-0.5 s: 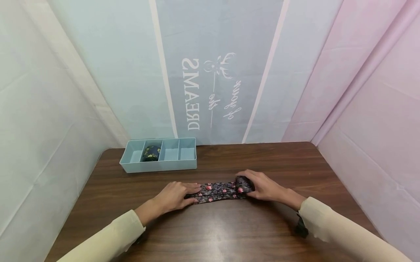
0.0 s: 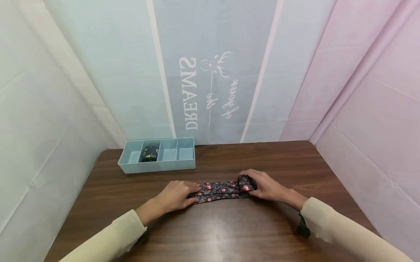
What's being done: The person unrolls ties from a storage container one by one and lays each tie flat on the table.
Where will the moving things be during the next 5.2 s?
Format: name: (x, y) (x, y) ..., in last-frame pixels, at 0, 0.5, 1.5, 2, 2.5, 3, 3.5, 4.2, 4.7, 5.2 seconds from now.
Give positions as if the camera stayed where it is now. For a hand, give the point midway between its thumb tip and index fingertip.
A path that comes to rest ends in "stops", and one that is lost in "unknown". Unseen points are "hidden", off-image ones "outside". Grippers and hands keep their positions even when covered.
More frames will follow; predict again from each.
dark tie with pink flowers: (222, 190) (225, 190) (226, 190) (222, 191) (217, 192) (213, 192) (208, 192) (210, 192) (222, 192) (223, 191)
left hand: (202, 196) (224, 191) (230, 194) (223, 196) (216, 196) (209, 196) (203, 197) (209, 193) (225, 195) (225, 196)

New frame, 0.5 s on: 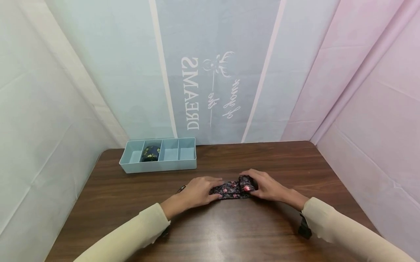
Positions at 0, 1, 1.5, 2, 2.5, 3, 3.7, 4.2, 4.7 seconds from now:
dark tie with pink flowers: (226, 190) (227, 190) (223, 191) (219, 191) (214, 192) (209, 192) (211, 192) (223, 192) (224, 191)
left hand: (226, 191) (231, 194) (224, 196) (217, 196) (211, 196) (204, 197) (210, 193) (227, 195) (227, 196)

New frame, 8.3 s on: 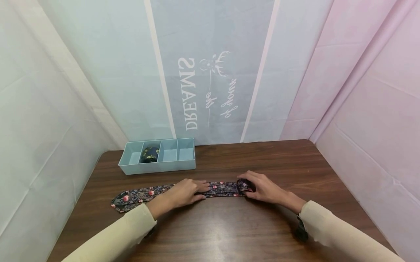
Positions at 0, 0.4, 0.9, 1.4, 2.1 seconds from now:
dark tie with pink flowers: (212, 189) (210, 189) (207, 189) (202, 189) (198, 190)
left hand: (211, 194) (209, 193) (206, 194) (200, 194) (195, 195)
right hand: (245, 186) (245, 186) (248, 186) (249, 186) (253, 190)

